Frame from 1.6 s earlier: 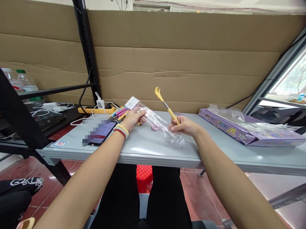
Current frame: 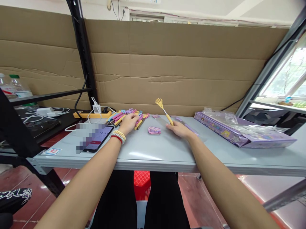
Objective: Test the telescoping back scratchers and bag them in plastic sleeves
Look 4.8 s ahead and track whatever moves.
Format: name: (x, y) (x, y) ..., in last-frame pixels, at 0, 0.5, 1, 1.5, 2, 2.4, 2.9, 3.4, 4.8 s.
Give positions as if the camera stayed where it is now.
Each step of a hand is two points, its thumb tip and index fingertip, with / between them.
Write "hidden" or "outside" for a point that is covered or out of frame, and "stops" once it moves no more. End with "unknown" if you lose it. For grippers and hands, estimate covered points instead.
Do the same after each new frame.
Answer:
yellow telescoping back scratcher: (165, 112) (171, 109) (165, 115) (183, 111) (159, 112) (165, 117) (165, 119) (174, 104) (161, 104)
clear plastic sleeve: (167, 128) (167, 128) (170, 133) (188, 150) (192, 150) (184, 164) (173, 160) (159, 173) (146, 176)
small purple label card: (155, 116) (155, 116) (156, 119) (163, 129) (167, 127) (173, 131) (175, 132) (174, 133) (150, 128)
left hand: (140, 116)/(139, 121) (141, 118)/(138, 123) (140, 119)/(139, 123) (142, 122)/(142, 125) (141, 121)/(141, 125) (141, 121)/(141, 125) (140, 121)/(141, 124) (144, 120)/(144, 125) (154, 127)/(148, 131)
right hand: (165, 125)/(170, 128) (170, 122)/(171, 124) (167, 128)/(170, 131) (187, 134)/(185, 132) (173, 129)/(168, 124) (178, 134)/(177, 129) (178, 134)/(177, 131) (179, 129)/(180, 124) (156, 128)/(164, 123)

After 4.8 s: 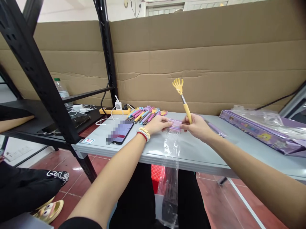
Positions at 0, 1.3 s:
yellow telescoping back scratcher: (184, 101) (237, 110)
clear plastic sleeve: (171, 170) (238, 131)
small purple label card: (175, 125) (216, 112)
left hand: (176, 124)/(168, 128) (162, 114)/(158, 115)
right hand: (178, 126)/(187, 121) (231, 131)/(243, 129)

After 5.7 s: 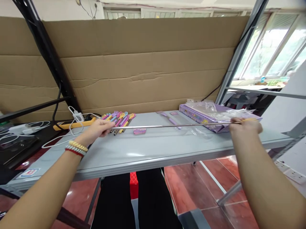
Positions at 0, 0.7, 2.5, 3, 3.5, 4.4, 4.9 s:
yellow telescoping back scratcher: (170, 126) (122, 128) hidden hidden hidden hidden hidden
clear plastic sleeve: (191, 127) (191, 127) (148, 117) (147, 116) (148, 115) (150, 115) (150, 118)
small purple label card: (174, 113) (174, 113) (126, 118) (127, 120) (130, 118) (131, 120) (132, 123)
left hand: (119, 124)/(116, 132) (112, 135)/(112, 144) unknown
right hand: (246, 121)/(250, 118) (136, 118)/(140, 119) (149, 117)/(145, 119) (151, 115)/(147, 117) (154, 113)/(151, 115) (156, 113)/(153, 115) (151, 115)/(149, 118)

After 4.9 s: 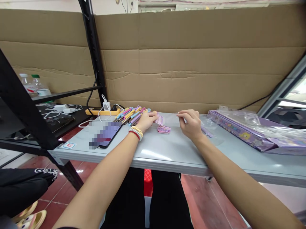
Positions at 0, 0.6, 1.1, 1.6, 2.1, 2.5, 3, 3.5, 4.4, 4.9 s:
clear plastic sleeve: (179, 118) (200, 108) (191, 119) (204, 131) (204, 131) (204, 131) (204, 131) (204, 131) (194, 125) (189, 113)
small purple label card: (159, 120) (137, 103) (158, 117) (164, 126) (163, 126) (163, 127) (163, 128) (163, 127) hidden hidden
left hand: (158, 117)/(157, 120) (137, 103)/(134, 105) (157, 114)/(160, 115) (166, 121)/(164, 123) (161, 136)/(162, 120) (161, 134)/(162, 121) (162, 134)/(163, 122) (161, 133)/(163, 126) (161, 125)/(160, 118) (160, 120)/(158, 114)
right hand: (181, 116)/(177, 118) (206, 114)/(202, 112) (192, 121)/(191, 120) (164, 132)/(163, 122) (164, 129)/(166, 128) (164, 133)/(164, 126) (165, 133)/(162, 129) (165, 134)/(162, 125) (189, 124)/(194, 122) (192, 119)/(192, 118)

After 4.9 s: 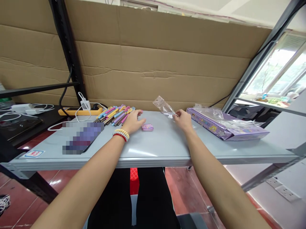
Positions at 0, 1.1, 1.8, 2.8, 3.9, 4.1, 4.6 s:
clear plastic sleeve: (170, 111) (217, 109) hidden hidden hidden hidden hidden
purple telescoping back scratcher: (177, 120) (177, 120) (177, 120) (159, 109) (134, 109) stops
clear plastic sleeve with purple header: (177, 121) (177, 121) (177, 121) (158, 108) (132, 108) stops
left hand: (144, 119)/(142, 113) (136, 117)/(133, 118) (136, 120)/(138, 120) (146, 114)/(145, 116) (130, 102)/(128, 108) stops
right hand: (173, 117)/(173, 115) (218, 111)/(223, 112) (177, 116)/(180, 117) (160, 112)/(163, 113) (163, 112)/(166, 110) (161, 112)/(164, 112) (157, 114)/(158, 113)

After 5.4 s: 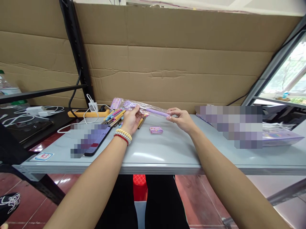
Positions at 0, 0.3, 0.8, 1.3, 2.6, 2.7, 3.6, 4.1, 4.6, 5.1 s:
purple telescoping back scratcher: (147, 109) (153, 109) (163, 107) (173, 107) (189, 110) (194, 109) (190, 98) (183, 103) (183, 105) (188, 110)
clear plastic sleeve with purple header: (141, 107) (143, 108) (147, 107) (148, 108) (146, 108) (146, 107) (155, 117) (155, 118) stops
left hand: (141, 104)/(139, 109) (138, 101)/(139, 108) (131, 107)/(131, 109) (129, 108)/(129, 110) (124, 109)/(125, 110) (124, 109)/(124, 110) (133, 111)/(131, 116) (138, 113)/(134, 113) (141, 117)/(139, 118) (141, 117)/(139, 118)
right hand: (166, 118)/(165, 116) (174, 110)/(172, 111) (181, 108)/(181, 108) (186, 105)/(186, 107) (213, 106)/(208, 115) (215, 106)/(210, 115) (189, 108)/(189, 104) (184, 104)/(182, 113) (181, 105)/(180, 112) (177, 110)/(179, 113)

